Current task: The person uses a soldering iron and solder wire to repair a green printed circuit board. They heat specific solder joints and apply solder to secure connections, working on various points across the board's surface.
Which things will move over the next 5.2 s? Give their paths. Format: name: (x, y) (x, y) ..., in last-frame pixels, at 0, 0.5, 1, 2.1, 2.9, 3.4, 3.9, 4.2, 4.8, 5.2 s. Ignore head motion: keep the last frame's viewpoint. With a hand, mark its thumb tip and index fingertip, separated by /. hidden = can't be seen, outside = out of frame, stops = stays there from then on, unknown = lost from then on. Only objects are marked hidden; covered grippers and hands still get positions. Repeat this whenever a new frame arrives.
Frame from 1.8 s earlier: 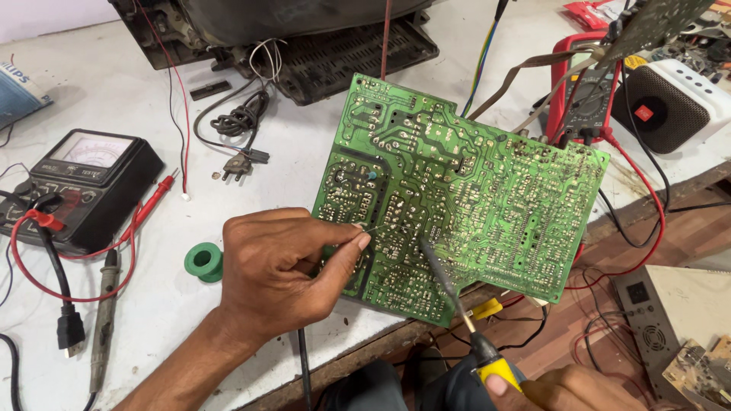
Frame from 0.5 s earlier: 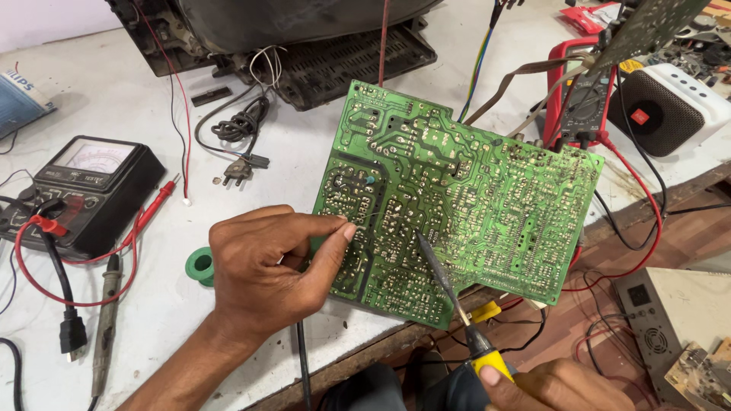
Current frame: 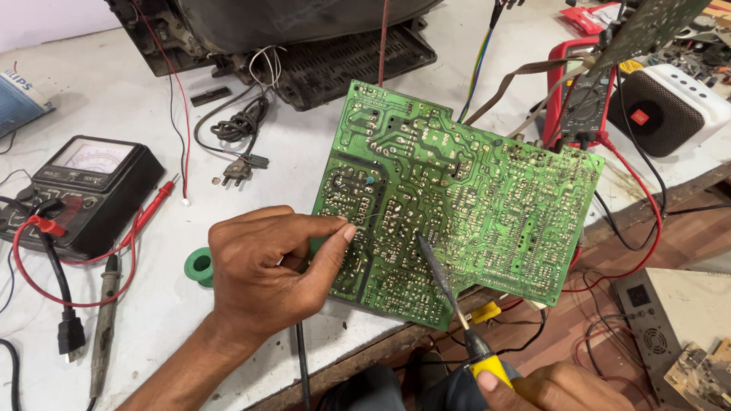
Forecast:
yellow-handled soldering iron: (476, 345) (475, 345) (476, 343) (473, 339) (472, 337) (473, 336) (466, 325) (465, 324) stops
right hand: (489, 386)/(494, 385) (488, 381)/(502, 385) (486, 376)/(506, 383) (485, 384)/(477, 372) (481, 381)/(476, 367) (488, 377)/(485, 360) (482, 381)/(480, 344) (479, 374)/(477, 345) (476, 381)/(471, 351) (472, 381)/(464, 356)

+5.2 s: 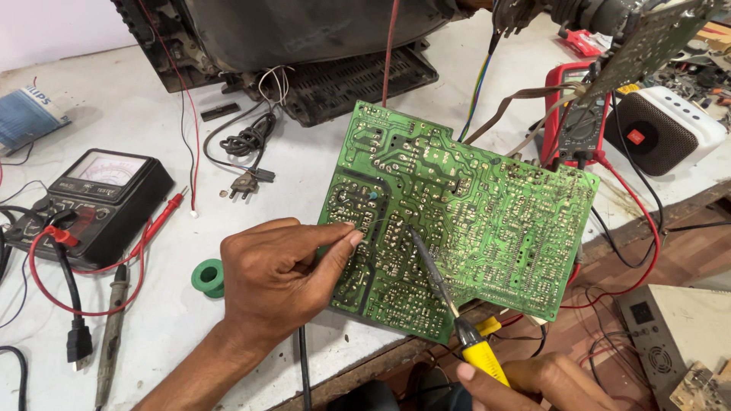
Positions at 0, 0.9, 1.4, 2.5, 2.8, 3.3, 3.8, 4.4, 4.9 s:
yellow-handled soldering iron: (467, 333) (469, 332) (471, 328) (472, 329) (484, 325) (475, 320) (472, 320) (528, 326) (669, 323)
thin piece of solder wire: (368, 229) (368, 229) (368, 230) (367, 230) (367, 227) (364, 227) (367, 234) (425, 163) (411, 180)
left hand: (352, 236)/(350, 229) (351, 237)/(349, 229) (351, 238)/(349, 231) (349, 234)/(349, 228) (349, 233)/(347, 226) (345, 235)/(343, 228) (347, 245)/(342, 239) (398, 171)/(396, 169) (387, 178)/(382, 172)
right hand: (474, 396)/(466, 370) (479, 396)/(472, 368) (482, 390)/(477, 362) (486, 400)/(476, 371) (495, 397)/(491, 371) (487, 393)/(479, 361) (482, 373)/(483, 351) (582, 381)/(572, 351) outside/(714, 345)

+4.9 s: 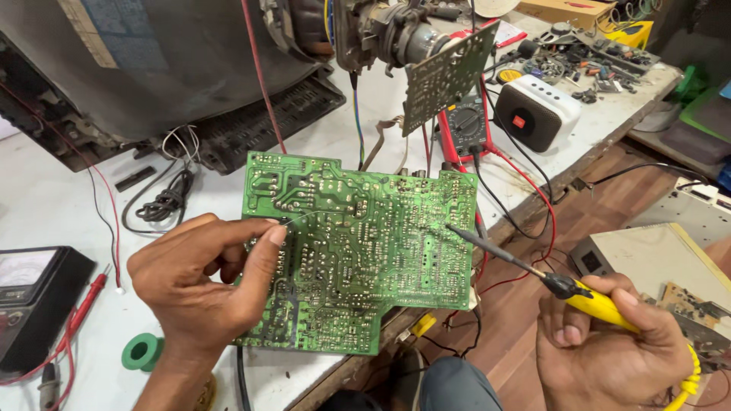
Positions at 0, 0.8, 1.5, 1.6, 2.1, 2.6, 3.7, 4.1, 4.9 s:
yellow-handled soldering iron: (560, 285) outside (547, 315) (551, 302) (538, 290) (537, 292) (520, 302) (523, 303) (531, 304)
thin piece of solder wire: (297, 223) (190, 202) (294, 218) (306, 218) (333, 237) stops
left hand: (274, 227)/(267, 223) (173, 212)/(170, 215) (270, 225)/(265, 218) (282, 228)/(276, 219) (315, 242)/(309, 237) (319, 245)/(313, 240) stops
right hand: (643, 303)/(594, 295) outside (633, 322)/(590, 325) (639, 316)/(605, 320) (622, 298)/(581, 301) (617, 299)/(581, 299) (594, 325)/(567, 322) (597, 330)/(571, 327) (607, 329)/(577, 324)

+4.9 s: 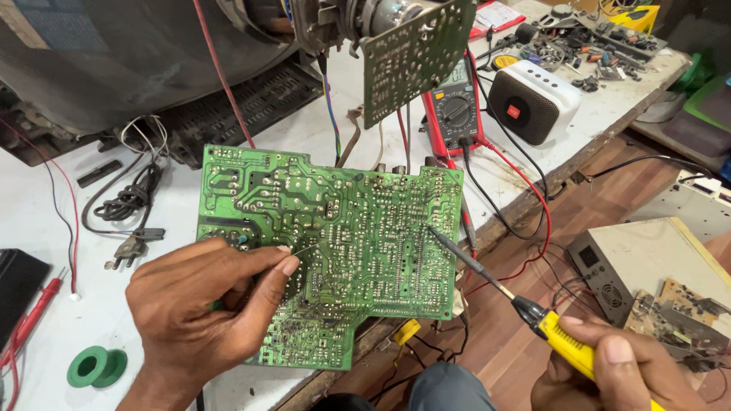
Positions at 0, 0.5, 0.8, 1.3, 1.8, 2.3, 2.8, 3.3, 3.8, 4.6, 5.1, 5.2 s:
yellow-handled soldering iron: (531, 313) (555, 309) (551, 312) (545, 318) (548, 328) (539, 327) outside outside outside (551, 329) (559, 327) (579, 322)
thin piece of solder wire: (306, 249) (303, 250) (307, 251) (325, 267) (350, 288) (356, 286) (131, 185) (125, 179) (154, 189) (226, 228) (249, 243) (252, 244)
left hand: (285, 256)/(279, 251) (281, 256)/(275, 253) (285, 259)/(279, 254) (305, 276)/(299, 272) (334, 294)/(324, 291) (340, 300)/(331, 297) (79, 200)/(76, 210) (81, 193)/(79, 204) (115, 194)/(111, 207) (187, 218)/(187, 221) (210, 225)/(211, 230) (215, 233)/(215, 232)
right hand: (616, 345)/(582, 336) (649, 331)/(607, 328) (644, 339)/(605, 332) (644, 341)/(604, 340) (651, 333)/(610, 341) (639, 331)/(594, 335) outside/(412, 408) outside outside (671, 304)/(609, 340) (676, 311)/(618, 346) (657, 321)/(625, 338)

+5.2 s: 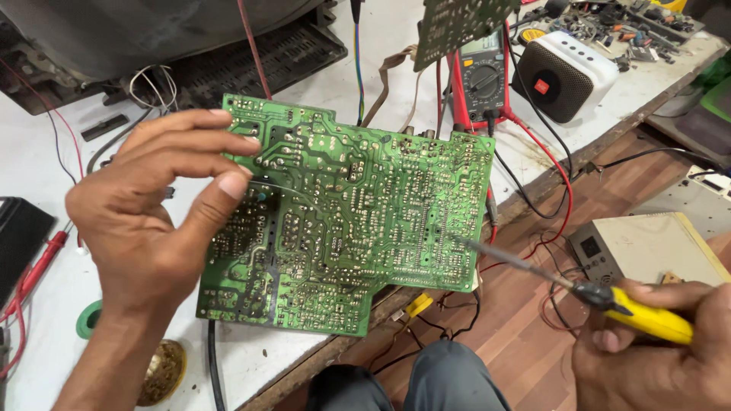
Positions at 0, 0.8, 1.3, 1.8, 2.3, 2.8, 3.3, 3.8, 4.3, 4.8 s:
yellow-handled soldering iron: (594, 295) (578, 286) (559, 308) (546, 307) (543, 309) (543, 313) (545, 317) (541, 318) (549, 318) (541, 317)
thin piece of solder wire: (276, 186) (250, 161) stops
left hand: (240, 170)/(239, 170) (203, 153)/(199, 148) (200, 154)/(199, 148) (204, 151)/(204, 151) (204, 151)/(202, 149) (207, 155)/(201, 147) (202, 151)/(199, 147) stops
right hand: (678, 294)/(639, 312) (605, 320)/(610, 296) (583, 331)/(595, 317) (568, 335)/(579, 319) (559, 332)/(577, 318) (558, 334)/(573, 322) (555, 340)/(574, 328) (551, 341)/(570, 331) (556, 337)/(574, 330) (551, 338)/(567, 331)

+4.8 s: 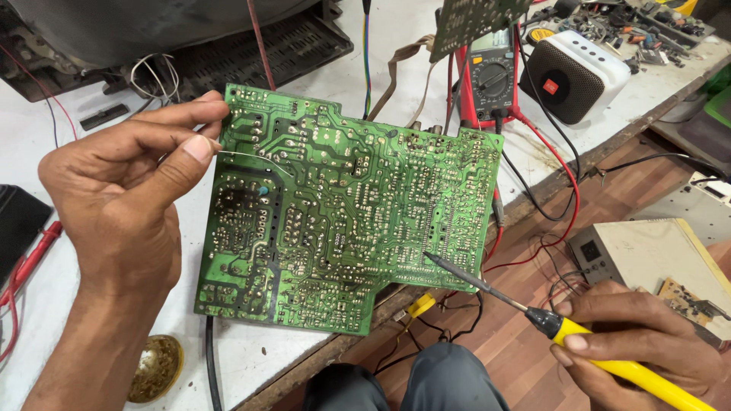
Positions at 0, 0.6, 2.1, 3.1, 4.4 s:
yellow-handled soldering iron: (545, 322) (549, 322) (664, 313) outside hidden
thin piece of solder wire: (250, 154) (248, 156) hidden (168, 118) hidden
left hand: (204, 145)/(203, 137) (204, 145)/(201, 140) (147, 119)/(140, 128) (118, 107)/(122, 107) (168, 129)/(177, 136)
right hand: (554, 343)/(571, 336) (556, 341)/(575, 336) (606, 334)/(629, 324) outside/(325, 407) (648, 342)/(673, 325)

